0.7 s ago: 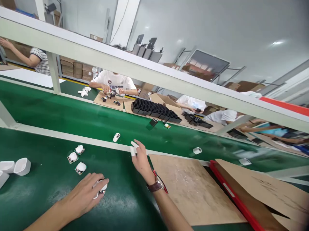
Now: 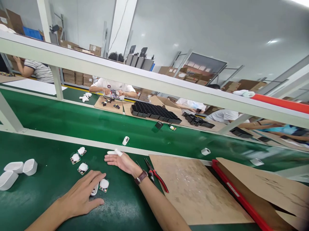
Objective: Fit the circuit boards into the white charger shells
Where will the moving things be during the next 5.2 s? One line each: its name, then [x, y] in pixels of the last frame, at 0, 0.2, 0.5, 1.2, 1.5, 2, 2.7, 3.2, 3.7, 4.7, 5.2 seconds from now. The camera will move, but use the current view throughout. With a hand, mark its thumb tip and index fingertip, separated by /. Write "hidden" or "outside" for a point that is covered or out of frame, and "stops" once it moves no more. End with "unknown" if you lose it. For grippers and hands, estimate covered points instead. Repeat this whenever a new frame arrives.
white charger shell: [95, 188] [91, 186] [90, 172] [90, 179] [88, 186] [89, 179] [89, 178] [91, 173] [90, 177] [87, 168] [87, 168]
small circuit board: [104, 185] [104, 185] [103, 184] [102, 188] [105, 179] [101, 184] [100, 183] [101, 182] [97, 181] stops
left hand: [99, 197]/[105, 175] [93, 193]/[102, 172] [94, 188]/[101, 167] [94, 188]/[99, 167] [99, 203]/[102, 170] [100, 195]/[101, 178] [100, 193]/[102, 180] [101, 193]/[103, 179] [96, 192]/[101, 181] stops
right hand: [117, 145]/[109, 152] [106, 152]/[102, 149] [113, 191]/[102, 179] [111, 191]/[102, 180] [112, 184]/[107, 173] [110, 191]/[102, 179] [112, 191]/[105, 190] [112, 191]/[109, 195] [102, 190]/[95, 182] [99, 190]/[93, 182] [98, 188]/[96, 182]

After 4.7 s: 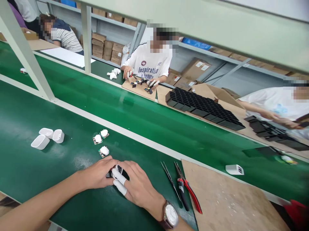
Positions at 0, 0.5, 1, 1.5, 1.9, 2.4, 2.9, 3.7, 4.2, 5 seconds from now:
white charger shell: [116, 171] [117, 171] [125, 182] [152, 162] [149, 133] stops
white charger shell: [58, 135] [58, 135] [58, 135] [58, 135] [58, 135] [66, 140] [125, 172] [121, 171] [120, 176] [120, 173]
small circuit board: [117, 170] [118, 171] [118, 171] [126, 150] [112, 110] hidden hidden hidden hidden hidden
small circuit board: [104, 133] [104, 133] [104, 133] [104, 133] [104, 133] [117, 136] [138, 171] [132, 172] [127, 174] [124, 171]
left hand: [114, 178]/[119, 170] [116, 179]/[121, 170] [115, 179]/[121, 165] [120, 150]/[120, 153] [102, 120]/[105, 111] [67, 142]/[73, 133] [117, 172]/[129, 159] [118, 177]/[124, 156] [117, 175]/[127, 159] [118, 176]/[124, 160]
right hand: [119, 181]/[114, 171] [117, 178]/[117, 172] [132, 167]/[128, 159] [136, 163]/[131, 157] [135, 159]/[130, 151] [115, 139]/[115, 139] [135, 175]/[133, 160] [138, 181]/[136, 161] [133, 180]/[128, 168] [126, 181]/[122, 171]

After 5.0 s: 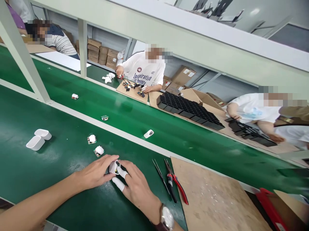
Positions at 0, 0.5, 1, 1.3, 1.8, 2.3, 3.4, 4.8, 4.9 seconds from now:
white charger shell: [114, 167] [118, 167] [136, 137] [124, 108] [162, 138] stops
white charger shell: [35, 143] [35, 143] [35, 143] [35, 143] [35, 143] hidden [108, 166] [111, 175] [111, 175]
small circuit board: [118, 167] [116, 166] [121, 136] hidden hidden hidden hidden hidden hidden
small circuit board: [105, 118] [105, 118] [105, 118] [105, 118] [150, 132] [143, 160] [138, 168] [116, 187] [116, 186]
small circuit board: [75, 96] [75, 96] [75, 96] [75, 96] [110, 120] [109, 142] stops
left hand: [112, 173]/[118, 157] [112, 175]/[118, 161] [116, 139]/[117, 141] [109, 111]/[107, 110] [105, 124]/[112, 116] [62, 133]/[61, 125] [109, 174]/[107, 174] [116, 179]/[112, 167] [116, 180]/[112, 167]
right hand: [119, 177]/[116, 167] [124, 165]/[121, 156] [134, 156]/[133, 146] [133, 150]/[135, 140] [128, 136]/[125, 134] [129, 159]/[123, 152] [125, 159]/[120, 150] [121, 184]/[118, 174] [121, 184]/[117, 174]

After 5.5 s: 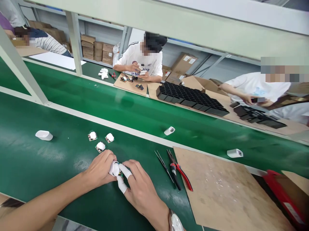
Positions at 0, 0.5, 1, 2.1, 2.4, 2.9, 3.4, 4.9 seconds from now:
white charger shell: [113, 169] [114, 167] [115, 167] [110, 164] [108, 162] [116, 161] [116, 111] [146, 124]
small circuit board: [117, 169] [116, 168] [117, 167] [112, 165] [112, 162] [117, 158] [108, 112] hidden
small circuit board: [110, 137] [110, 137] [110, 137] [110, 137] [110, 137] [110, 137] [110, 137] [119, 146]
left hand: [115, 170]/[116, 162] [114, 168]/[115, 161] [118, 168]/[113, 168] [112, 169]/[115, 160] [113, 170]/[115, 160] [115, 169]/[116, 163] [105, 118]/[105, 118] [77, 145]/[80, 143]
right hand: [124, 175]/[119, 169] [124, 174]/[119, 167] [121, 173]/[116, 174] [113, 169]/[109, 161] [114, 170]/[108, 165] [127, 154]/[122, 148] [121, 163]/[116, 155] [119, 150]/[115, 142]

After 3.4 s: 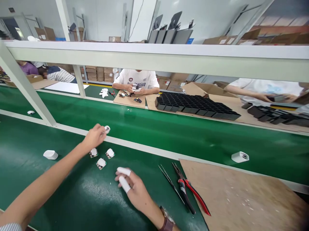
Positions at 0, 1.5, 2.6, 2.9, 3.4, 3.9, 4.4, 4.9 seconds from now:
white charger shell: [106, 130] [129, 140] stops
white charger shell: [51, 155] [51, 155] [102, 182] [112, 178] [109, 179] [109, 181] [110, 181] [120, 176]
small circuit board: [110, 153] [119, 162] [121, 162] [122, 164] [118, 180] [116, 180] [113, 182] [121, 176]
left hand: [104, 134]/[105, 135] [78, 163]/[81, 161] [102, 191]/[107, 178] [116, 189]/[115, 170] [113, 186]/[115, 167] [112, 187]/[116, 169] [110, 189]/[115, 172] [118, 179]/[118, 180]
right hand: [119, 180]/[115, 172] [119, 166]/[115, 158] [122, 169]/[118, 161] [127, 169]/[121, 160] [123, 187]/[115, 175] [122, 189]/[113, 181] [115, 186]/[109, 178] [127, 167]/[125, 161]

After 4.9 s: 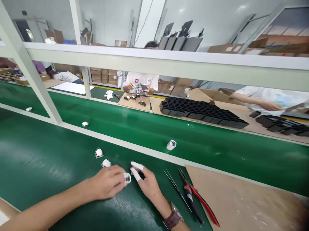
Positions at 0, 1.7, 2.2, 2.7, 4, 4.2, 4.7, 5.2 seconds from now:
bunch of white charger shells: hidden hidden hidden hidden outside outside [55, 158] [58, 155]
left hand: [125, 181]/[124, 182] outside unknown

